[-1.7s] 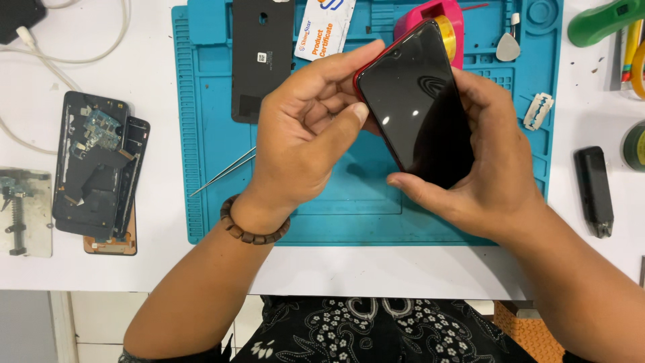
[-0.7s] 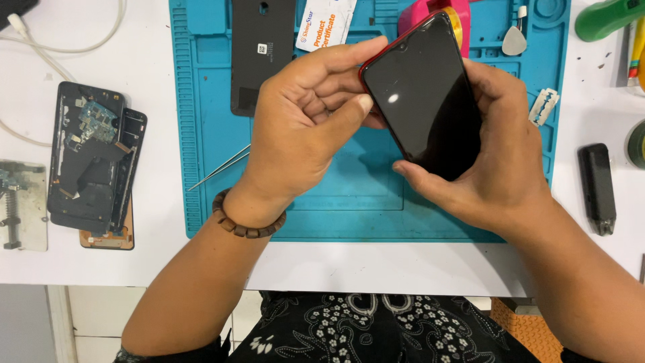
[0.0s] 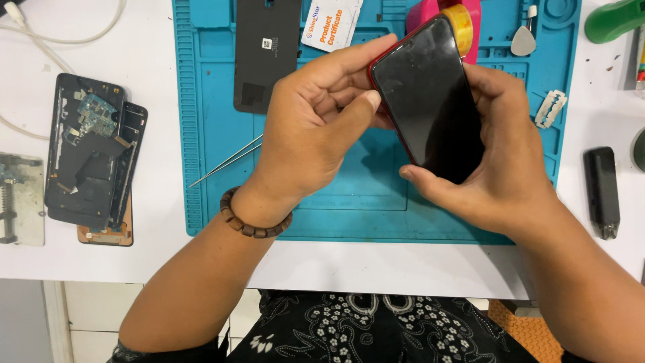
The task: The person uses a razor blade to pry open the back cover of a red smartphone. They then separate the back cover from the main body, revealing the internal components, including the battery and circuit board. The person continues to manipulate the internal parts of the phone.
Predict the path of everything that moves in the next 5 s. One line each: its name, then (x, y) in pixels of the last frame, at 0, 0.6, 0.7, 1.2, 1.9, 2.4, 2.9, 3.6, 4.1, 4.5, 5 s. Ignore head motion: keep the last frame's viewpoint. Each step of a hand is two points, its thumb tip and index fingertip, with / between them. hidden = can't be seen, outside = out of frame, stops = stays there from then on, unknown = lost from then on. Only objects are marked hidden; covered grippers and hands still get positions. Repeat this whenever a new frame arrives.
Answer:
Oppo smartphone body: (431, 101) (431, 100) (431, 100) (441, 120) (436, 109) (431, 106) (433, 99) (452, 94) (487, 84) (512, 81) (518, 92)
red phone back cover frame: (395, 126) (394, 125) (394, 126) (423, 142) (404, 139) (395, 134) (390, 125) (404, 114) (436, 93) (482, 78) (512, 86)
left hand: (377, 95)/(393, 39) (373, 101)/(394, 46) (372, 102)/(393, 46) (392, 111)/(399, 51) (382, 103)/(397, 49) (373, 101)/(392, 53) (378, 113)/(393, 42) (409, 157)/(420, 102) (424, 175)/(426, 161) (425, 184)/(453, 146) (429, 169)/(462, 123)
right hand: (408, 170)/(464, 73) (406, 165)/(473, 74) (408, 163)/(475, 72) (432, 184)/(440, 95) (413, 176)/(460, 81) (403, 174)/(470, 77) (401, 164)/(479, 66) (442, 138)/(497, 69) (431, 133)/(539, 49) (458, 118)/(537, 73) (543, 111)/(537, 75)

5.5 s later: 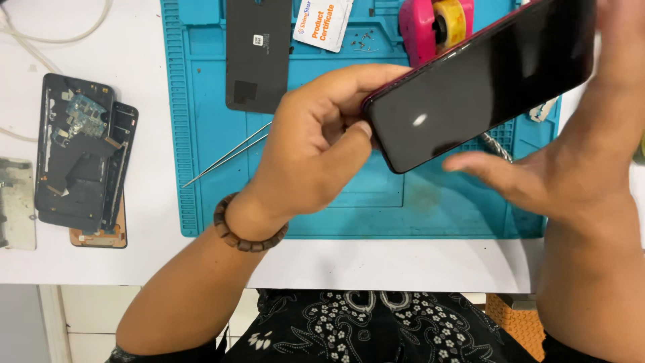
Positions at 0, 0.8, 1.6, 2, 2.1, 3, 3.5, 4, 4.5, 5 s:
Oppo smartphone body: (484, 83) (472, 117) (471, 104) (457, 92) (448, 90) (430, 87) (414, 84) (412, 83) (413, 79) (424, 75)
red phone back cover frame: (469, 43) (448, 79) (434, 57) (386, 54) (382, 48) (368, 45) (378, 112) (376, 109) (376, 105) (380, 93)
left hand: (366, 123)/(411, 77) (369, 138)/(374, 142) (373, 132)/(417, 83) (356, 93)/(383, 40) (352, 90)/(377, 40) (350, 88)/(379, 77) (351, 88)/(377, 93) (366, 102)/(379, 94) (374, 120)/(386, 77) (386, 130)/(407, 116)
right hand: (455, 156)/(563, 5) (432, 154)/(481, 54) (429, 150)/(488, 40) (403, 132)/(494, 39) (396, 130)/(486, 46) (392, 140)/(476, 49) (424, 128)/(458, 56) (411, 126)/(460, 59) (410, 127)/(459, 59) (424, 123)/(473, 50)

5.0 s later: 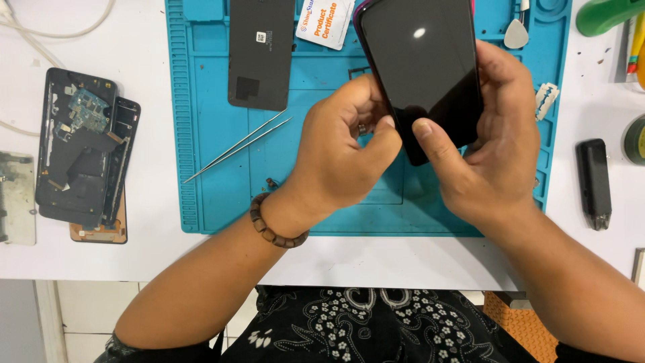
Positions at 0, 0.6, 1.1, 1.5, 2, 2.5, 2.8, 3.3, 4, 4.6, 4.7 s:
Oppo smartphone body: (425, 71) (443, 63) (426, 80) (440, 89) (448, 102) (462, 67) (463, 68) (471, 68) (517, 80) (488, 86) (472, 94)
red phone back cover frame: (382, 89) (397, 77) (401, 35) (428, 65) (432, 79) (443, 72) (428, 76) (427, 74) (512, 73) (474, 48) (441, 60)
left hand: (387, 126)/(408, 112) (402, 150)/(415, 95) (366, 103)/(380, 60) (367, 126)/(402, 78) (368, 133)/(402, 103) (416, 162)/(442, 104) (415, 158)/(422, 135) (408, 158)/(405, 156) (417, 167)/(458, 115) (366, 115)/(413, 68) (364, 111)/(410, 66)
right hand: (425, 119)/(474, 47) (446, 108)/(466, 57) (444, 123)/(462, 75) (434, 131)/(460, 83) (446, 125)/(475, 92) (473, 115)/(461, 88) (447, 126)/(462, 87) (408, 143)/(467, 83) (483, 118)/(493, 84) (480, 135)/outside (450, 156)/(525, 15)

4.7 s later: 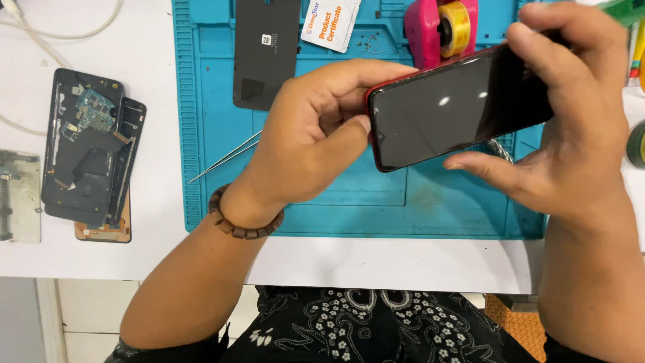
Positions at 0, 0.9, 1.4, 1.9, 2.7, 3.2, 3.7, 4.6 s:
Oppo smartphone body: (474, 99) (469, 89) (447, 89) (446, 97) (451, 79) (455, 78) (474, 71) (493, 63)
red phone back cover frame: (443, 66) (373, 85) (358, 66) (402, 99) (400, 109) (386, 114) (364, 107) (308, 71)
red fingerprint sensor with flex cable: hidden hidden hidden hidden hidden (448, 45) (471, 29) (495, 14)
left hand: (367, 114)/(413, 71) (385, 113)/(405, 61) (359, 114)/(390, 29) (387, 107)/(384, 15) (400, 112)/(390, 23) (374, 87)/(386, 20) (326, 50)/(370, 47) (275, 5)/(317, 10)
right hand: (452, 160)/(527, 21) (449, 139)/(524, 32) (428, 137)/(501, 50) (467, 133)/(460, 79) (493, 108)/(441, 112) (525, 91)/(417, 85) (521, 96)/(439, 71) (537, 83)/(455, 69)

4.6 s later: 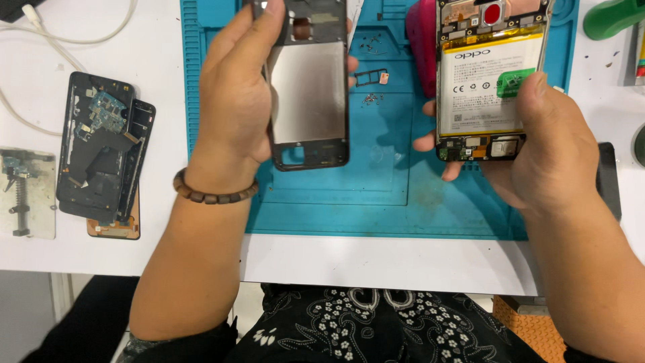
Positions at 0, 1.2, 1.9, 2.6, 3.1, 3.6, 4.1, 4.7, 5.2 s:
Oppo smartphone body: (491, 63) (468, 82) (436, 92) (408, 88) (409, 100) (402, 185) (400, 194) (385, 192) (380, 192)
red phone back cover frame: (308, 73) (257, 33) (256, 42) stops
red fingerprint sensor with flex cable: (492, 14) (466, 37) (438, 58) (409, 62) (414, 66) (434, 158) hidden hidden hidden
left hand: (274, 9)/(316, 14) (240, 9)/outside (402, 103)/(417, 78) (390, 95)/(402, 67) (398, 105)/(407, 84) (419, 169)/(433, 168) (410, 173)/(412, 180) (393, 163)/(387, 174) (390, 161)/(373, 172)
right hand: (531, 81)/(455, 69) (523, 98)/(437, 85) (489, 135)/(408, 116) (427, 145)/(405, 136) (439, 132)/(432, 103) (486, 135)/(518, 133) (458, 134)/(456, 142) (420, 139)/(422, 137) (414, 139)/(412, 137)

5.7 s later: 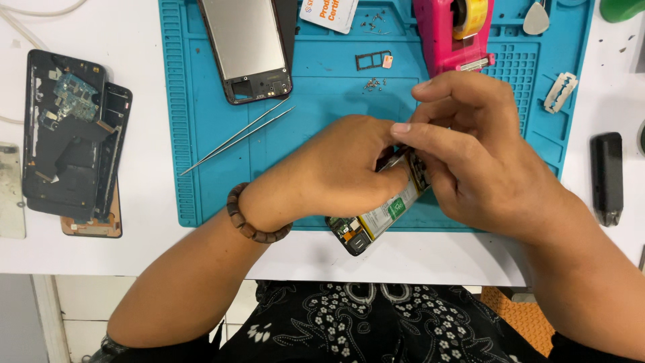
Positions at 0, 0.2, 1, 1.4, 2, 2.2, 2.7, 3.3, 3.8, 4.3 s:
Oppo smartphone body: (383, 194) (383, 194) (387, 168) (411, 164) (419, 146) (425, 134) (429, 127) (436, 138) (437, 114) (446, 117)
red fingerprint sensor with flex cable: hidden hidden hidden hidden hidden hidden outside (261, 23) stops
left hand: (400, 165)/(383, 175) (401, 166)/(384, 177) (388, 152)/(374, 159) (411, 151)/(442, 100) (416, 112)/(408, 115) (409, 96)/(402, 103) (228, 9)/(230, 29) (417, 92)/(454, 120) (398, 81)/(464, 81) (425, 119)/(459, 67)
right hand: (431, 126)/(404, 126) (430, 125)/(402, 127) (463, 112)/(483, 74) (476, 118)/(529, 57) (482, 105)/(504, 44) (477, 112)/(476, 63) (492, 106)/(486, 59) (494, 110)/(484, 61) (494, 97)/(562, 63) (495, 83)/(554, 57)

